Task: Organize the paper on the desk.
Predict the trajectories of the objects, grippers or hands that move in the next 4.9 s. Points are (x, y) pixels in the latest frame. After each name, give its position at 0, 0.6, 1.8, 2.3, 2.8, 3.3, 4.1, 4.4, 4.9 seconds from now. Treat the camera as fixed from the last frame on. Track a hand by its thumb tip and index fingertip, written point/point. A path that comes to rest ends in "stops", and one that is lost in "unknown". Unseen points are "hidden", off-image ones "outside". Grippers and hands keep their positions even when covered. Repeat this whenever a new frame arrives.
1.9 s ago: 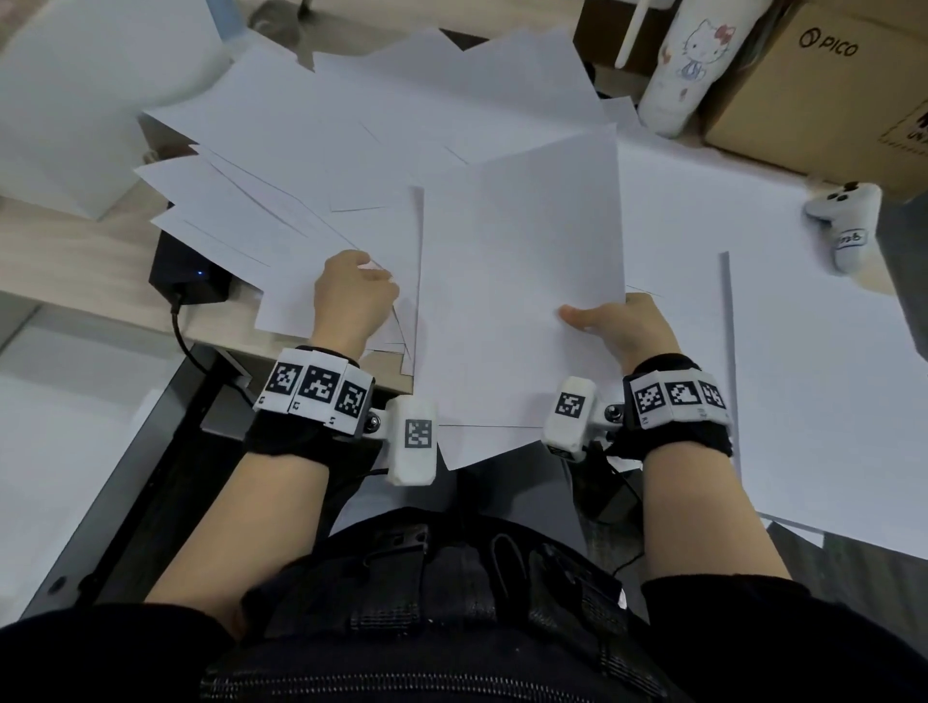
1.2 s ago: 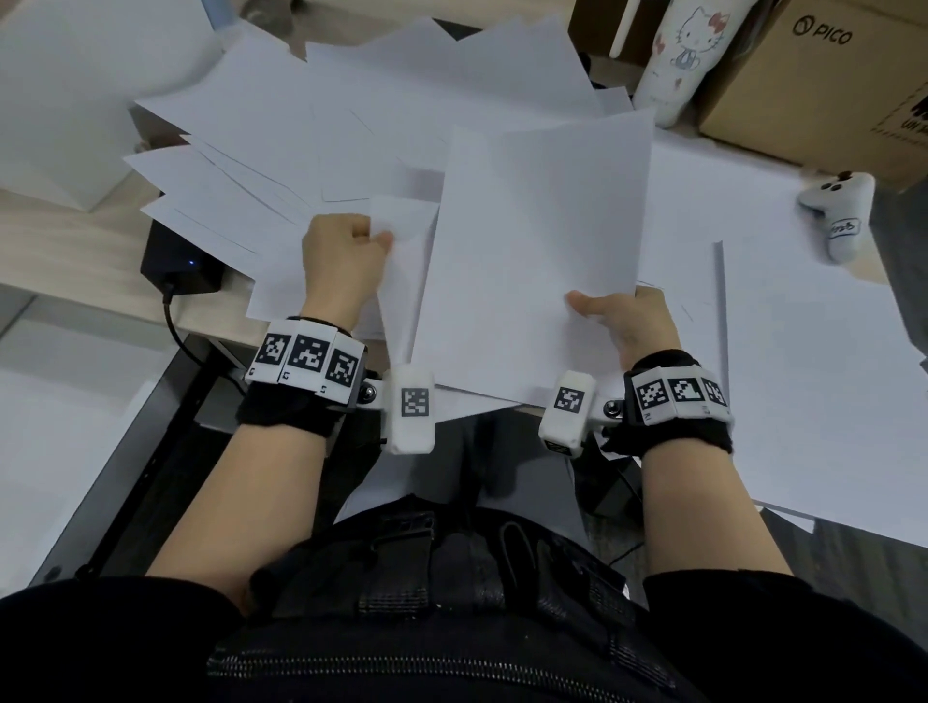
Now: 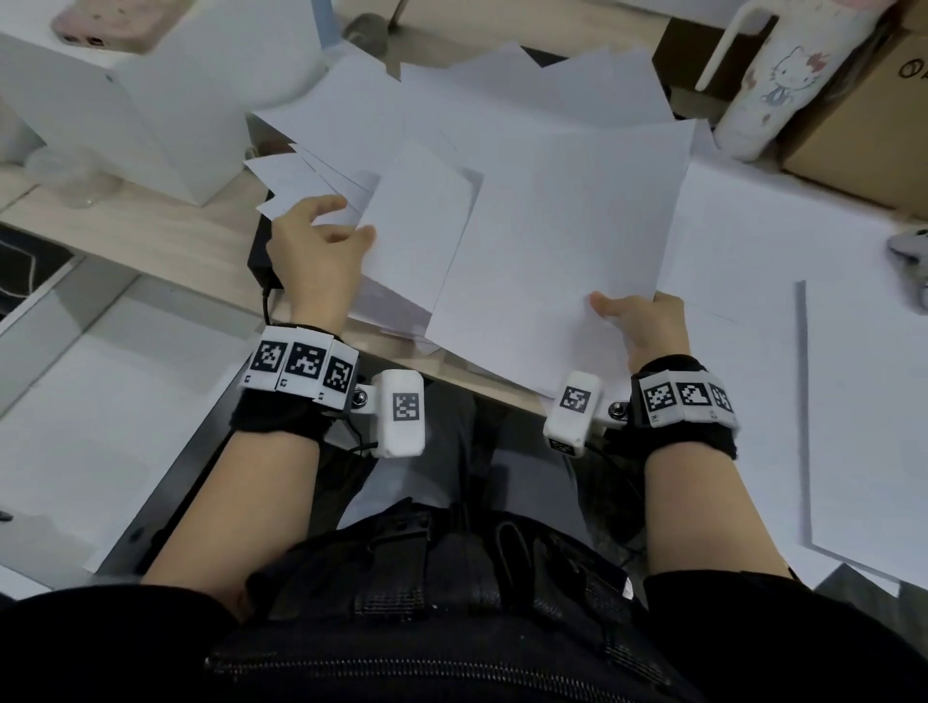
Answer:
stack of white paper: (563, 258) (561, 252) (542, 85) (569, 119) (561, 128) (532, 238) (549, 232) (541, 247) (534, 238)
white paper sheets: (442, 244) (405, 182) hidden hidden hidden hidden hidden hidden hidden
white paper sheets: hidden hidden hidden hidden hidden (371, 212) (385, 173) (384, 224) (285, 124)
left hand: (371, 223)/(343, 199) (361, 205)/(363, 223) (419, 121)/(420, 103) (434, 132)/(422, 110) (418, 192)/(436, 195) (380, 290)/(348, 265) (381, 217)/(371, 213) (385, 253)/(387, 249) (196, 102)/(186, 79)
right hand: (591, 294)/(611, 293) (594, 287)/(611, 291) (626, 175)/(650, 137) (607, 208)/(609, 196) (586, 233)/(594, 223) (561, 283)/(573, 282) (580, 276)/(606, 277) (568, 287)/(588, 285) (565, 285)/(585, 281)

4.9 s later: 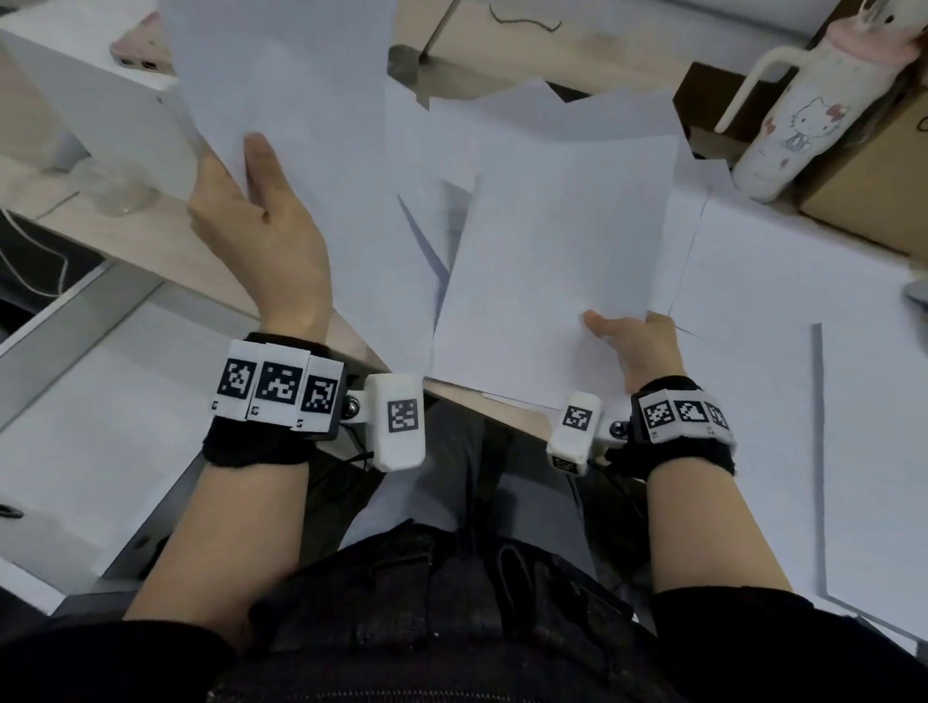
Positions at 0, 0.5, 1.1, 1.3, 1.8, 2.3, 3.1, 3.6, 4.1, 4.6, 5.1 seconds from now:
stack of white paper: (554, 268) (596, 174) (579, 150) (596, 139) (636, 171) (622, 172) (530, 227) (529, 229) (531, 232) (545, 228) (593, 191)
white paper sheets: (326, 152) (353, 116) (396, 66) (411, 62) hidden hidden hidden hidden hidden hidden hidden
white paper sheets: (388, 146) (388, 146) (388, 146) (388, 146) (388, 146) (388, 146) (390, 140) (396, 132) (373, 100) (367, 57) (433, 29)
left hand: (249, 131)/(240, 109) (263, 73)/(280, 57) (414, 114)/(439, 115) (466, 138)/(468, 121) (554, 166)/(536, 159) (520, 178)/(527, 176) (396, 180)/(347, 168) (411, 184)/(411, 193) (401, 183)/(401, 188) (427, 169)/(414, 176) (407, 35)/(394, 67)
right hand: (582, 315)/(602, 313) (614, 278)/(617, 266) (609, 261)/(618, 249) (639, 246)/(655, 235) (648, 269)/(655, 241) (631, 277)/(642, 262) (561, 249)/(579, 247) (559, 251)/(576, 252) (561, 248)/(583, 252) (575, 253)/(595, 255) (608, 258)/(609, 260)

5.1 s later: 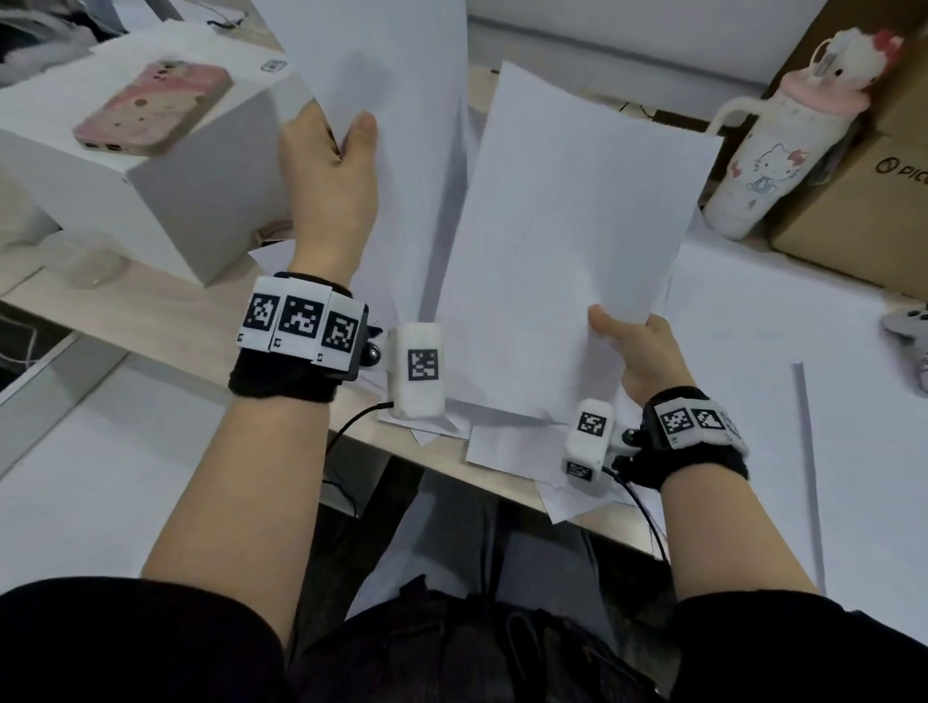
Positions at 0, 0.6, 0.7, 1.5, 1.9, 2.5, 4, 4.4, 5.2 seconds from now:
stack of white paper: (566, 246) (568, 210) (569, 218) (561, 274) (551, 323) (520, 320) (566, 175) (639, 179) (673, 227)
white paper sheets: (392, 116) (440, 156) (423, 174) (442, 270) (442, 321) (413, 317) (411, 175) hidden hidden
left hand: (368, 119)/(355, 153) (411, 152)/(431, 148) (417, 166)/(441, 158) (432, 281)/(426, 303) (439, 373)/(436, 383) (395, 359)/(403, 337) (426, 279)/(413, 233) (501, 236)/(488, 209) (508, 231)/(530, 255)
right hand: (585, 312)/(586, 312) (571, 303)/(555, 291) (576, 301)/(564, 291) (607, 306)/(637, 306) (607, 350)/(614, 337) (602, 337)/(616, 323) (632, 279)/(646, 247) (712, 277)/(721, 256) (704, 303)/(718, 298)

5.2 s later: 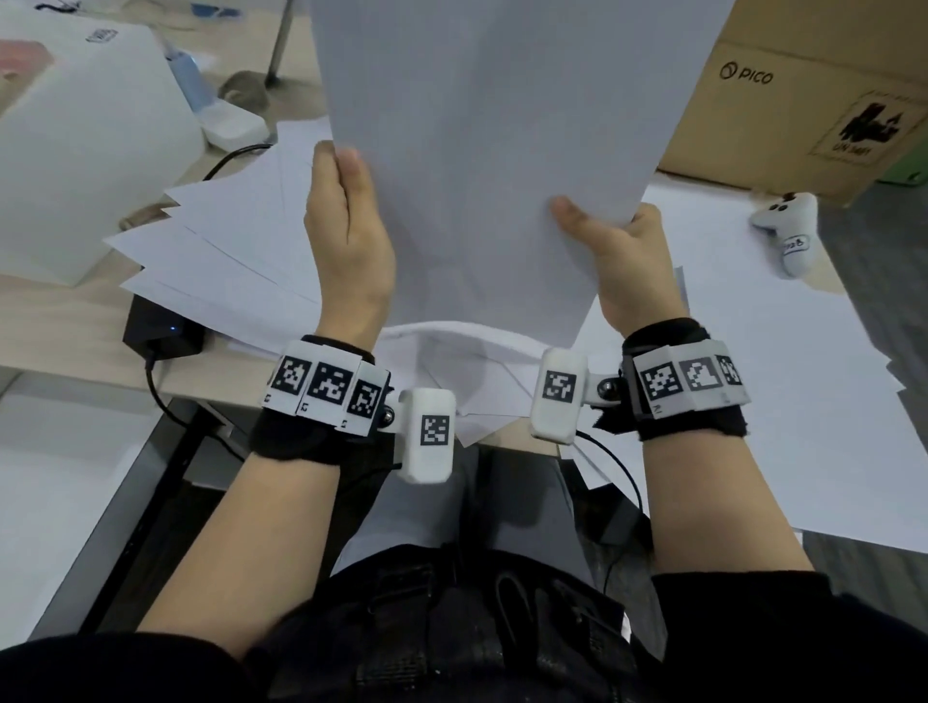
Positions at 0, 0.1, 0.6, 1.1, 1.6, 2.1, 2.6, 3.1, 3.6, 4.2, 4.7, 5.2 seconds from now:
stack of white paper: (500, 130) (497, 139) (495, 155) (464, 214) (464, 216) (468, 223) (466, 222) (460, 239) (450, 247) (449, 208) (441, 218) (441, 227)
white paper sheets: hidden hidden hidden (360, 161) (362, 159) (375, 154) (328, 127) (333, 98) (441, 241) hidden hidden hidden
white paper sheet: hidden hidden hidden (258, 102) (258, 102) (258, 102) (258, 102) (258, 102) (258, 102) (285, 108) (289, 87) (277, 13)
left hand: (345, 159)/(369, 178) (348, 167)/(375, 183) (374, 209)/(388, 208) (330, 218)/(291, 212) (354, 197)/(346, 193) (385, 193)/(361, 201) (314, 151)/(313, 146) (282, 53)/(268, 38) (367, 234)/(342, 212) (321, 188)/(280, 196) (333, 161)/(323, 161) (311, 64)/(275, 4)
right hand: (553, 206)/(561, 197) (552, 212)/(564, 203) (530, 223)/(533, 219) (505, 234)/(518, 238) (506, 237)/(529, 238) (504, 236)/(527, 250) (503, 238)/(517, 241) (506, 251)/(517, 245) (523, 239)/(529, 250) (504, 230)/(501, 206) (494, 232)/(491, 214) (493, 243)/(488, 223)

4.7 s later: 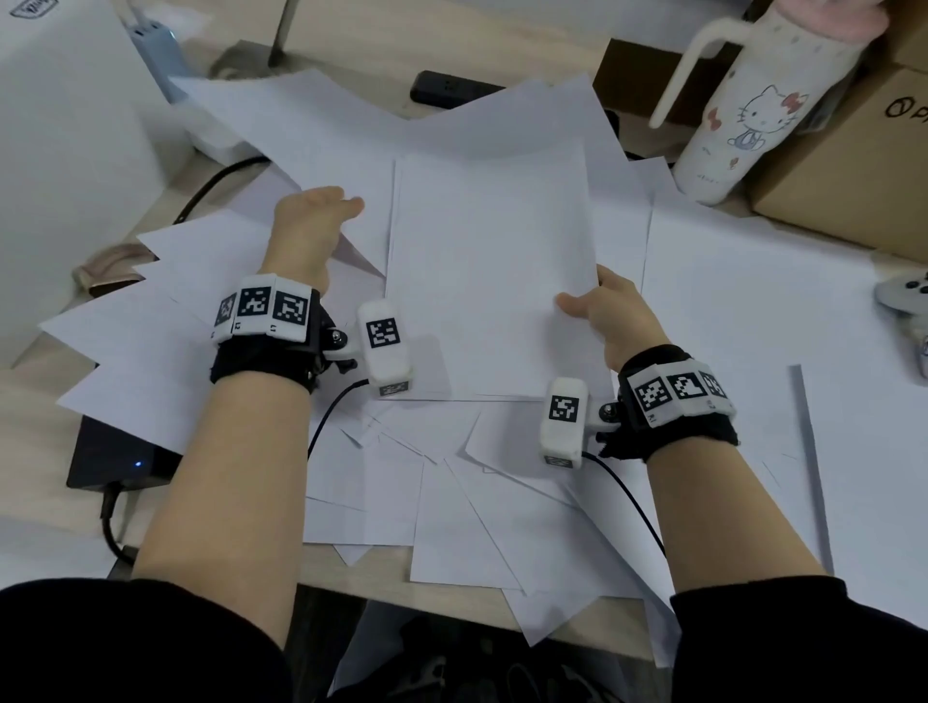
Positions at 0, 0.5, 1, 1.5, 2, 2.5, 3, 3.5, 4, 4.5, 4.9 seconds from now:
stack of white paper: (493, 275) (498, 300) (515, 385) (505, 392) (529, 372) (655, 287) (750, 357) (721, 339) (707, 353) (639, 320) (482, 356)
white paper sheet: (312, 145) (311, 107) (529, 489) (569, 609) hidden hidden hidden hidden hidden hidden hidden
white paper sheets: hidden hidden (267, 463) (267, 463) (267, 463) (267, 463) (267, 463) (267, 463) (267, 463) (267, 463) (252, 349)
left hand: (360, 200)/(345, 193) (350, 115)/(294, 14) (398, 324)/(390, 258) (399, 421)/(413, 360) (437, 391)/(386, 322) (447, 295)/(459, 273) (500, 329)/(561, 343) (470, 345)/(535, 365) (490, 365)/(525, 335) (429, 361)/(457, 359) (318, 390)/(284, 365)
right hand: (561, 303)/(557, 274) (566, 329)/(559, 298) (601, 408)/(587, 383) (611, 413)/(607, 402) (625, 456)/(611, 390) (729, 421)/(764, 374) (787, 476)/(786, 431) (768, 465)/(763, 427) (726, 464)/(747, 426) (665, 420)/(676, 412) (540, 405)/(545, 399)

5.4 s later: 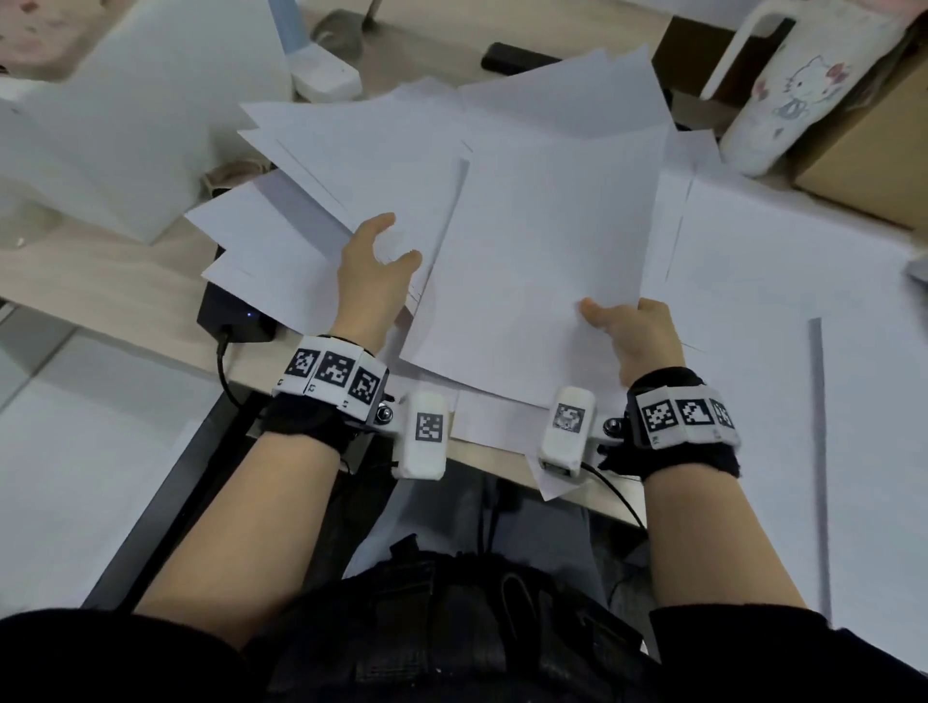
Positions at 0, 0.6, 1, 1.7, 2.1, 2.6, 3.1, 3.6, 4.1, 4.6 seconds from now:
stack of white paper: (539, 264) (539, 268) (529, 278) (572, 264) (565, 244) (649, 202) (734, 194) (730, 223) (702, 230) (650, 227)
white paper sheets: (370, 177) (363, 112) (344, 126) (495, 200) (561, 246) hidden hidden hidden hidden hidden
left hand: (412, 253)/(393, 215) (356, 225)/(361, 156) (290, 200)/(298, 93) (395, 288)/(336, 206) (439, 271)/(428, 264) (510, 230)/(480, 194) (608, 231)/(557, 189) (571, 199)/(549, 197) (541, 230)/(551, 219) (477, 240)/(498, 250)
right hand: (584, 298)/(605, 304) (583, 303)/(591, 300) (581, 317)/(594, 303) (634, 318)/(629, 294) (648, 350)/(641, 317) (725, 297)/(722, 266) (732, 319)/(750, 282) (755, 308)/(777, 288) (706, 339)/(723, 304) (677, 325)/(692, 310)

